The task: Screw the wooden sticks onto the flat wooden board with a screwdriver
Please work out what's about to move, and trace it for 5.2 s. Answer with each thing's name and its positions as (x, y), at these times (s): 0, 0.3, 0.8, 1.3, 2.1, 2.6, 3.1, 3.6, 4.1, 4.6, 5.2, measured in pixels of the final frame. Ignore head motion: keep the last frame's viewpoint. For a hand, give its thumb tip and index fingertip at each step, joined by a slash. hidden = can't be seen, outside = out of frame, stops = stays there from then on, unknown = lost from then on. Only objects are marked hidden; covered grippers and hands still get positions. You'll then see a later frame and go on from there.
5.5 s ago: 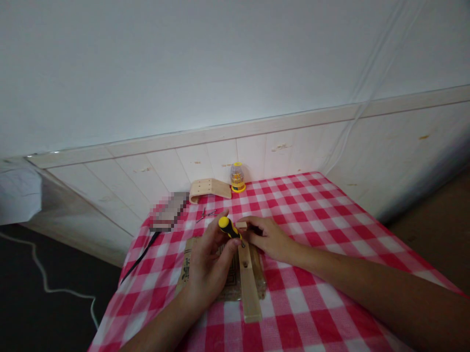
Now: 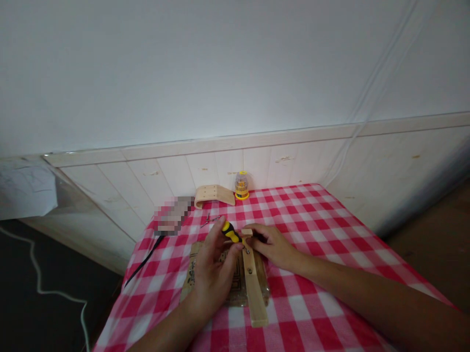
yellow and black screwdriver: (233, 235) (238, 236) (241, 236) (240, 235) (242, 236) (241, 240) (241, 238) stops
left hand: (237, 243)/(222, 216) (239, 245)/(230, 222) (241, 244)/(236, 220) (241, 244)/(235, 221) (241, 244)/(238, 221) (244, 245)/(243, 241) (244, 246)/(239, 231) (241, 243)/(239, 232) (243, 243)/(245, 237) (242, 242)/(246, 235) (241, 243)/(242, 234)

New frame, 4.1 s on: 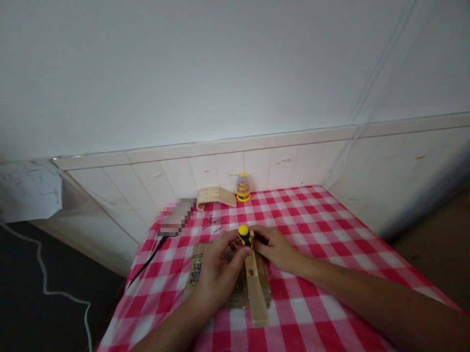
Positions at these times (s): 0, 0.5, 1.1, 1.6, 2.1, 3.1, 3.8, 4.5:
yellow and black screwdriver: (245, 237) (246, 237) (242, 237) (239, 244) (241, 245) (244, 244) (233, 235) (238, 236)
left hand: (244, 244)/(246, 239) (243, 244)/(247, 236) (242, 245)/(244, 235) (245, 252)/(240, 247) (248, 254)/(239, 243) (250, 254)/(245, 253) (239, 243)/(222, 218) (241, 246)/(230, 221)

